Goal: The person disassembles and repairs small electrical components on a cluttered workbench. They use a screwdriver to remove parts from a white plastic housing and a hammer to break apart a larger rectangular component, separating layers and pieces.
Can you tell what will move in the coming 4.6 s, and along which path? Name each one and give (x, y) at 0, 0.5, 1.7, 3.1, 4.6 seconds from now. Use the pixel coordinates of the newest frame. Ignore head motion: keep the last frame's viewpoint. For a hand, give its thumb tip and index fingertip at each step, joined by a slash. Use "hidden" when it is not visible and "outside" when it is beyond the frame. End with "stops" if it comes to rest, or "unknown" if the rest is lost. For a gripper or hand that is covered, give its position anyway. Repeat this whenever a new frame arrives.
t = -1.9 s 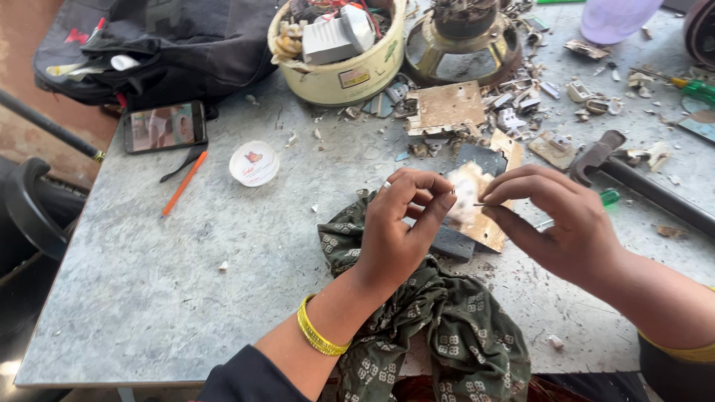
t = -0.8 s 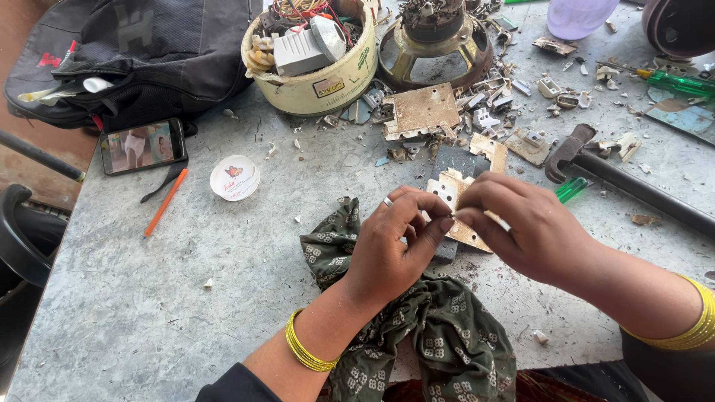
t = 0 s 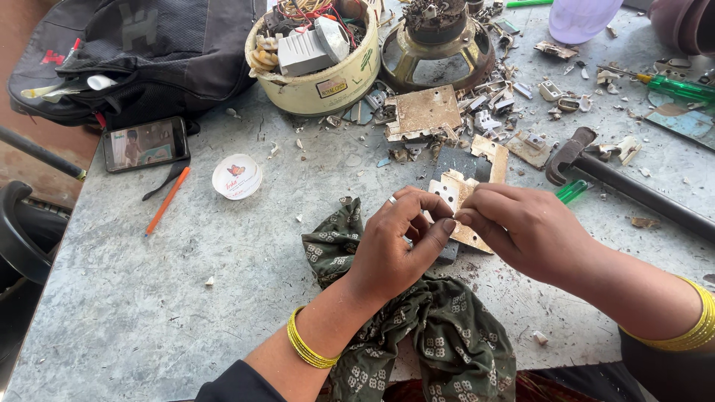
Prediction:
white plastic socket plate: (444, 194) (444, 194) (438, 204) (447, 203) (404, 203)
broken tan board: (474, 190) (474, 190) (451, 214) (406, 201) (438, 200)
green-handled screwdriver: (569, 193) (569, 193) (569, 193) (569, 193) (510, 201)
left hand: (449, 223)/(441, 216) (445, 223)/(440, 212) (431, 198)/(418, 173) (417, 200)/(417, 185) (392, 186)/(398, 181)
right hand: (461, 218)/(471, 215) (462, 232)/(462, 213) (481, 183)/(481, 173) (463, 201)/(453, 179) (499, 209)/(474, 194)

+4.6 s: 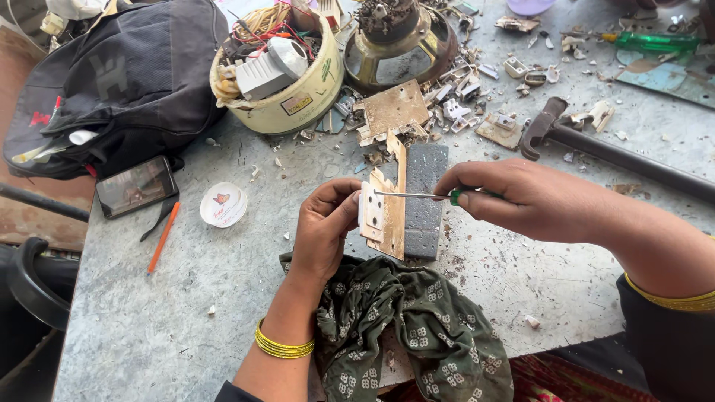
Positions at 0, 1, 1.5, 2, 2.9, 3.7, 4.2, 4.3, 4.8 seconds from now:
green-handled screwdriver: (458, 197) (453, 191) (455, 186) (456, 179) (454, 177) (460, 177) (468, 173) (464, 174) (455, 180)
right hand: (454, 204)/(434, 191) (455, 205)/(425, 185) (457, 202)/(447, 168) (458, 196)/(448, 163) (457, 190)/(449, 164) (457, 187)/(442, 166) (463, 189)/(441, 173) (465, 193)/(442, 175) (459, 186)/(432, 157)

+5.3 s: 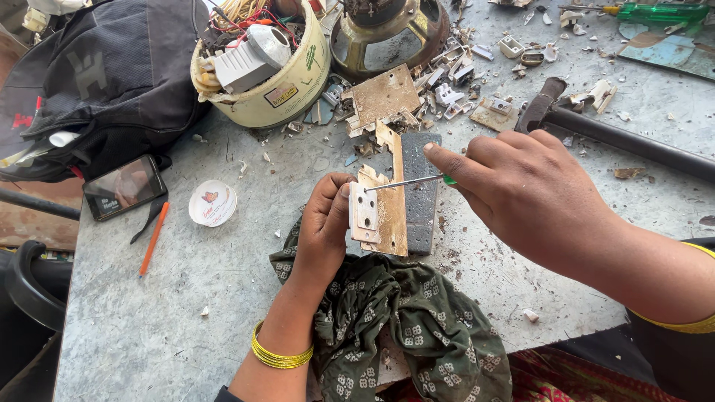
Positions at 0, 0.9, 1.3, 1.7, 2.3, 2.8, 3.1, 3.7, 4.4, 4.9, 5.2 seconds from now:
white plastic socket plate: (364, 212) (366, 214) (366, 213) (362, 212) (363, 200) (361, 211) (365, 210) (378, 206) (402, 201) stops
broken tan board: (390, 202) (388, 203) (389, 202) (387, 202) (387, 199) (385, 203) (389, 202) (381, 194) (382, 196) (374, 193) (374, 193)
green-handled screwdriver: (450, 178) (464, 169) (460, 170) (445, 172) (452, 168) (462, 171) (462, 171) (499, 154) stops
left hand: (346, 190)/(361, 191) (347, 193)/(360, 195) (347, 192)/(361, 194) (345, 189)/(360, 193) (338, 186)/(353, 184) (341, 184)/(356, 197) (341, 190)/(360, 191) (349, 189)/(373, 201) (388, 203)/(386, 199) (380, 206)/(366, 194) (378, 207)/(372, 194)
right hand: (462, 187)/(433, 152) (447, 186)/(435, 162) (452, 188)/(435, 166) (447, 188)/(436, 155) (451, 184)/(436, 165) (454, 187)/(430, 169) (456, 189)/(434, 170) (406, 257)/(383, 171) (414, 258)/(387, 170) (419, 256)/(390, 178) (419, 255)/(390, 177)

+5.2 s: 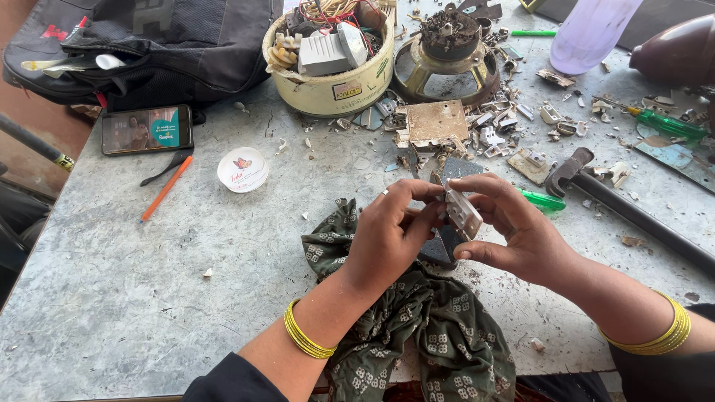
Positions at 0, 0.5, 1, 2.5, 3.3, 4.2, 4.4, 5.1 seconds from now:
white plastic socket plate: (464, 212) (460, 217) (459, 228) (456, 235) (461, 234) (463, 231) (465, 229) (470, 219)
broken tan board: (438, 194) (437, 187) (444, 186) (429, 188) (432, 188) (436, 185) (438, 184) (462, 177)
left hand: (439, 207)/(439, 194) (434, 204)/(433, 193) (440, 211)/(439, 201) (436, 206)/(436, 204) (427, 204)/(434, 198) (454, 230)/(446, 212) (455, 233)/(445, 192) (449, 214)/(440, 194)
right hand: (463, 261)/(455, 185) (460, 269)/(456, 190) (449, 274)/(455, 193) (454, 283)/(457, 206) (455, 277)/(460, 200) (457, 274)/(461, 196) (458, 273)/(464, 194) (472, 263)/(463, 191)

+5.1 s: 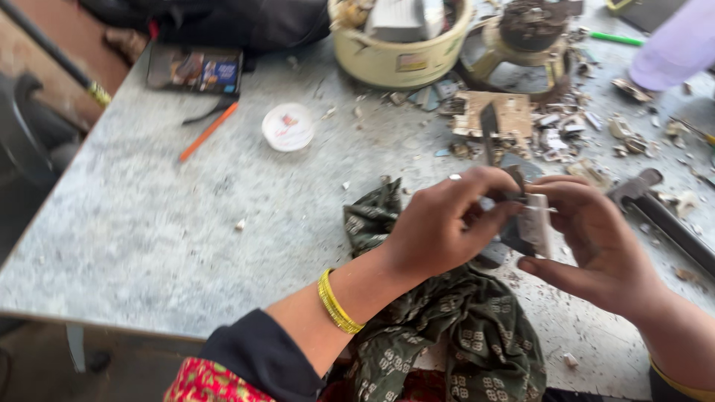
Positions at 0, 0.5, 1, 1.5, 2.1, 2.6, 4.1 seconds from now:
white plastic socket plate: (537, 223) (537, 223) (526, 223) (533, 232) (527, 241) (513, 258) (511, 230)
broken tan board: (508, 179) (526, 172) (445, 171) stops
left hand: (516, 214)/(512, 191) (513, 212)/(511, 197) (514, 210)/(517, 200) (527, 218)/(529, 207) (524, 228)/(523, 217) (512, 228)/(499, 226) (506, 228)/(505, 222)
right hand: (527, 270)/(534, 192) (525, 267)/(543, 189) (551, 252)/(543, 198) (546, 226)/(541, 207) (529, 229)/(521, 222) (519, 246)/(528, 229) (517, 235)/(520, 221)

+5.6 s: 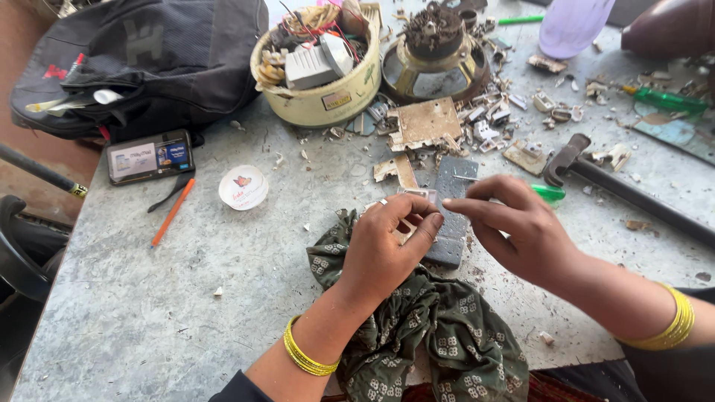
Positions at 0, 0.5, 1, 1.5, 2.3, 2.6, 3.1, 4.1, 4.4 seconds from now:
white plastic socket plate: (418, 199) (398, 200) (383, 202) (383, 186) (438, 209) (507, 154) (510, 140) hidden hidden
broken tan board: (400, 179) (400, 179) (400, 179) (411, 204) (406, 218) (410, 206) (394, 177) (373, 178) (377, 194)
green-handled screwdriver: (541, 192) (541, 192) (541, 192) (521, 199) (569, 191) stops
left hand: (440, 219)/(434, 214) (430, 221)/(432, 203) (432, 250)/(427, 227) (431, 249)/(390, 180) (416, 209)/(422, 202) (441, 251)/(414, 185) (413, 200)/(401, 142) (381, 196)/(373, 148) (404, 238)/(374, 172)
right hand: (468, 223)/(448, 207) (448, 202)/(444, 192) (443, 1)/outside (458, 195)/(436, 169) (467, 218)/(454, 184) (512, 159)/(503, 147) (513, 144)/(506, 116) outside (601, 216)/(609, 172)

